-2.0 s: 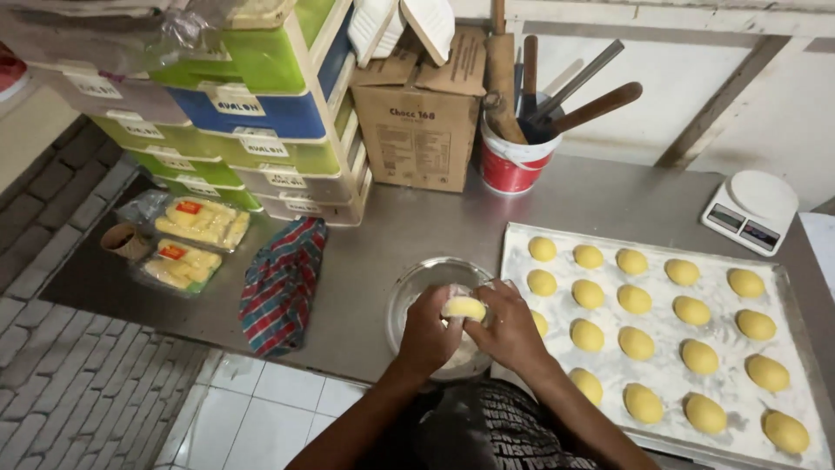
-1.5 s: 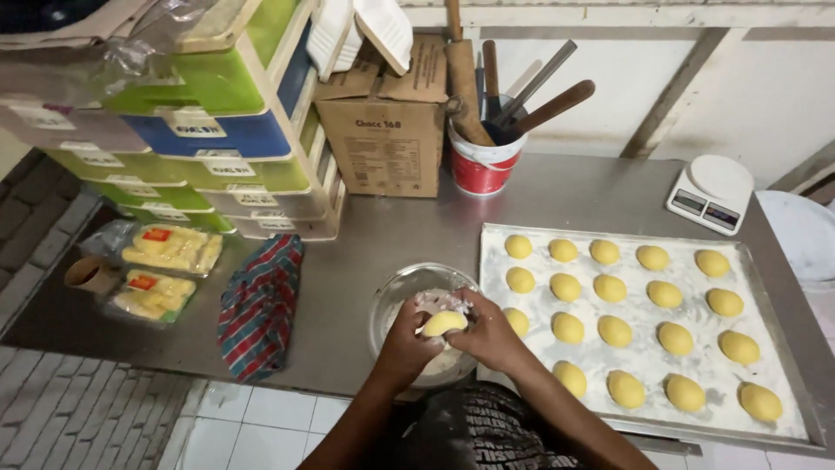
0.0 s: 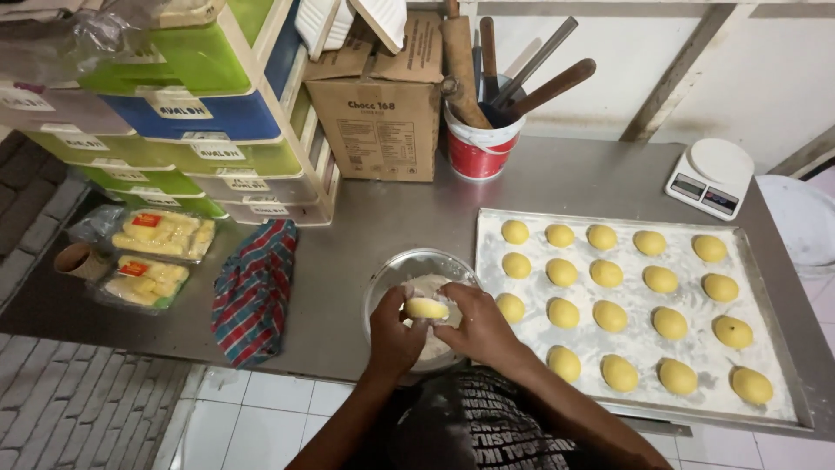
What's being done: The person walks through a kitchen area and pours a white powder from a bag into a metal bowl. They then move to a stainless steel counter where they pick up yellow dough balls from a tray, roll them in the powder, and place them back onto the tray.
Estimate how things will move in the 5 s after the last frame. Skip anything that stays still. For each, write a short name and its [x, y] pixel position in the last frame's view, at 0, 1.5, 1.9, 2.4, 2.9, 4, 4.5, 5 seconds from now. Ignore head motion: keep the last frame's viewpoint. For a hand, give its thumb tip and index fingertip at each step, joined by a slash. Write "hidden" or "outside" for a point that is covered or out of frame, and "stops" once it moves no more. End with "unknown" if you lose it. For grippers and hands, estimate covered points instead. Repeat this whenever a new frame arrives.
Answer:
yellow dough piece: [425, 308] [532, 356] [515, 350] [511, 347] [511, 349] [495, 339] stops
left hand: [418, 313]/[416, 297] [518, 370]/[510, 353] [516, 366]/[495, 342] [513, 372]/[497, 341] [513, 385]/[493, 351] [404, 352]/[410, 334] stops
right hand: [431, 328]/[436, 292] [542, 371]/[537, 361] [523, 371]/[523, 356] [520, 367]/[525, 350] [530, 377]/[536, 357] [516, 336]/[522, 307] [512, 337]/[512, 312] [506, 335]/[512, 310]

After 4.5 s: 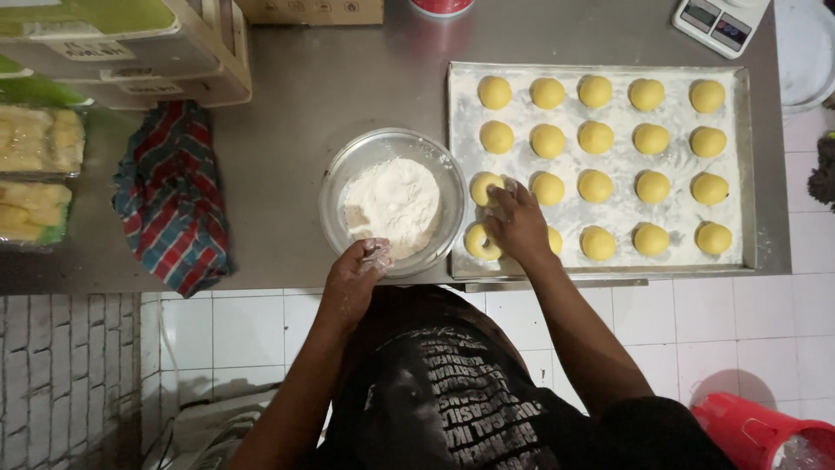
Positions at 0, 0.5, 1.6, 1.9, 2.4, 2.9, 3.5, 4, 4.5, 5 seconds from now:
yellow dough piece: [487, 189] [488, 190] [428, 205] [412, 205] [442, 223] [449, 225] [388, 202] [389, 209] [382, 211] [397, 191]
left hand: [384, 265]/[385, 244] [381, 267]/[383, 244] [433, 228]/[424, 194] [414, 227]/[411, 187] [398, 223]/[423, 193] [407, 248]/[438, 236] [327, 226]/[321, 215] [357, 239]/[353, 221] [358, 246]/[359, 229] [394, 240]/[371, 205]
right hand: [489, 219]/[490, 192] [482, 217]/[489, 189] [446, 262]/[427, 218] [440, 246]/[431, 211] [478, 248]/[448, 223] [477, 249]/[452, 228] [399, 225]/[397, 199] [396, 191]/[398, 183] [402, 237]/[398, 215] [420, 203]/[396, 189]

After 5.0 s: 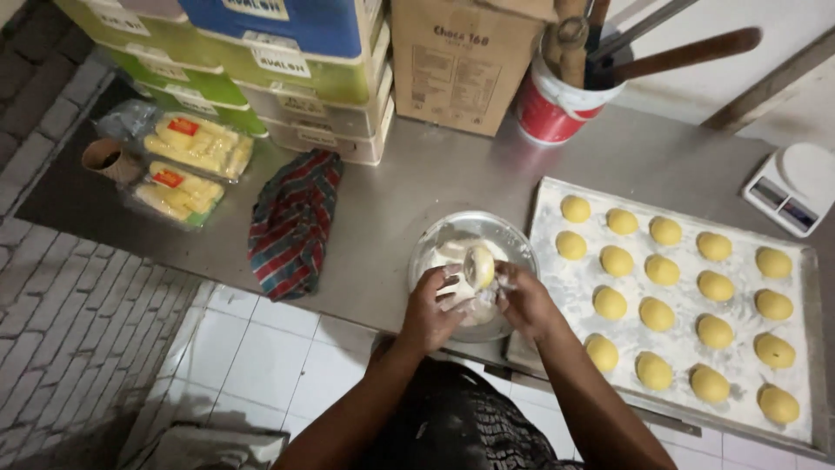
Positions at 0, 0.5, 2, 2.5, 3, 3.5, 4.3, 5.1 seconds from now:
yellow dough piece: [480, 266] [490, 270] [490, 269] [490, 270] [490, 276] [491, 280] [493, 296] [494, 294]
left hand: [474, 306]/[459, 271] [489, 280]/[488, 259] [478, 276]/[479, 256] [477, 275]/[477, 252] [475, 280]/[473, 257] [475, 289]/[473, 264] [486, 306]/[483, 273] [485, 295]/[486, 285]
right hand: [499, 282]/[479, 265] [502, 305]/[495, 274] [499, 285]/[505, 270] [494, 281]/[505, 268] [497, 288]/[508, 278] [497, 295]/[510, 282] [492, 314]/[503, 276] [495, 311]/[506, 282]

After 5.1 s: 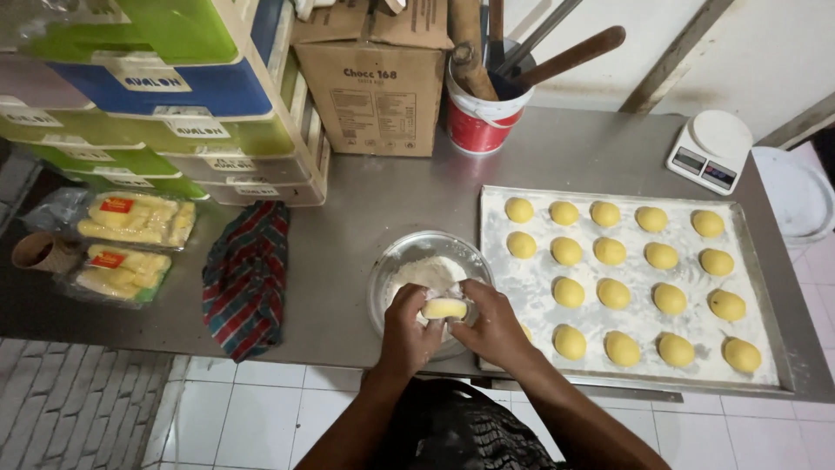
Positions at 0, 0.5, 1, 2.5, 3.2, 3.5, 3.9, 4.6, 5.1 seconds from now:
yellow dough piece: [444, 308] [441, 308] [442, 306] [431, 296] [435, 303] [434, 307] [420, 281] [427, 287] [437, 293]
left hand: [435, 311]/[434, 300] [431, 312]/[429, 295] [432, 311]/[430, 298] [422, 309]/[419, 289] [423, 312]/[425, 291] [424, 308]/[429, 283] [413, 288]/[422, 246] [425, 294]/[425, 268] [428, 299]/[426, 281]
right hand: [449, 324]/[453, 294] [448, 326]/[454, 293] [445, 320]/[452, 294] [441, 323]/[447, 291] [438, 320]/[446, 290] [437, 320]/[442, 293] [426, 299]/[428, 276] [425, 304]/[440, 280] [440, 298]/[453, 279]

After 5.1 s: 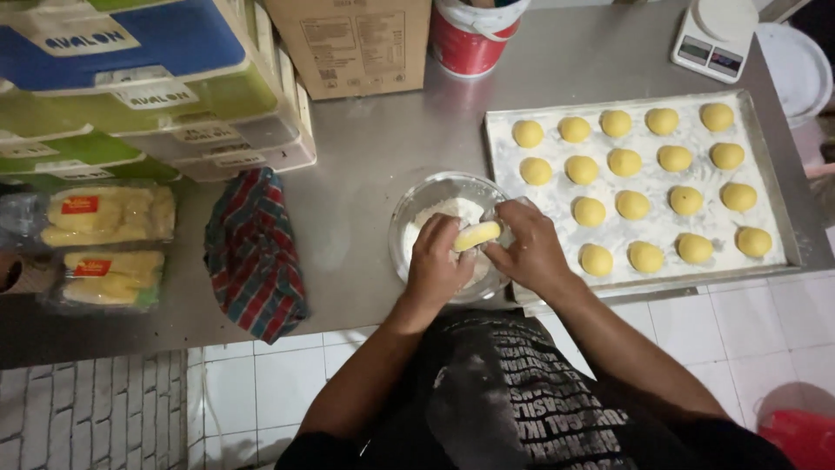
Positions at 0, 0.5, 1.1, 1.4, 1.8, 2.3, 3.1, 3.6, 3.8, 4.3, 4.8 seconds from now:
yellow dough piece: [476, 236] [531, 253] [556, 215] [543, 226] [543, 226] [544, 219] [547, 215] [536, 215] stops
left hand: [468, 244]/[463, 226] [523, 256]/[521, 233] [555, 209]/[548, 196] [536, 217]/[530, 200] [527, 227]/[518, 210] [538, 215]/[523, 197] [544, 235]/[534, 207] [539, 233]/[530, 228] [541, 237]/[530, 227] [462, 256]/[454, 256] [458, 259]/[453, 255]
right hand: [480, 240]/[490, 219] [536, 249]/[534, 248] [563, 218]/[552, 208] [557, 226]/[543, 217] [564, 226]/[547, 213] [556, 223]/[544, 202] [560, 233]/[560, 205] [580, 244]/[575, 221] [568, 229]/[567, 204] [554, 192]/[552, 162] [545, 197]/[538, 170]

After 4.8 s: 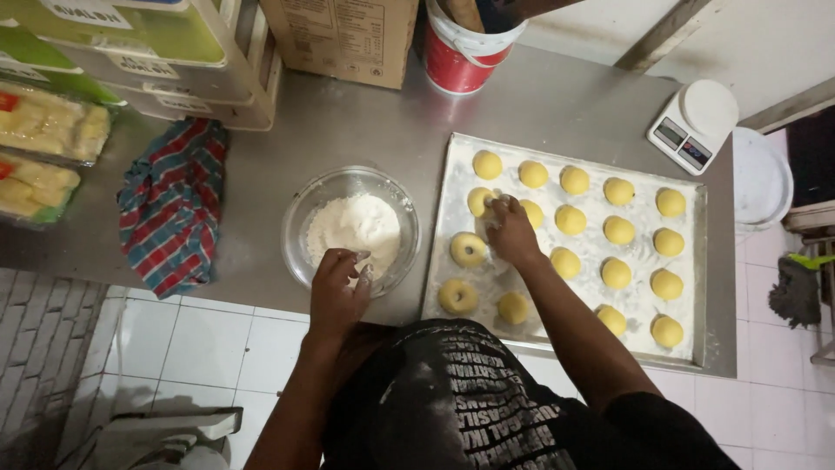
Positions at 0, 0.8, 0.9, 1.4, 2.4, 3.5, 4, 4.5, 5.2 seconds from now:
yellow dough piece: [480, 202] [475, 206] [478, 208] [386, 207] [349, 193] [346, 206] [352, 225] [344, 231] [347, 208]
left hand: [368, 267]/[366, 261] [344, 254]/[340, 254] [326, 240]/[328, 234] [280, 211]/[277, 208] [347, 216]/[342, 187] [352, 236]/[353, 209] [341, 232]/[350, 203] [335, 222]/[338, 209] [339, 218]/[341, 198]
right hand: [489, 232]/[489, 204] [471, 225]/[477, 215] [469, 222]/[480, 215] [393, 210]/[393, 210] [359, 240]/[355, 213] [357, 232]/[359, 209] [350, 245]/[365, 206] [338, 241]/[355, 223] [343, 231]/[361, 199]

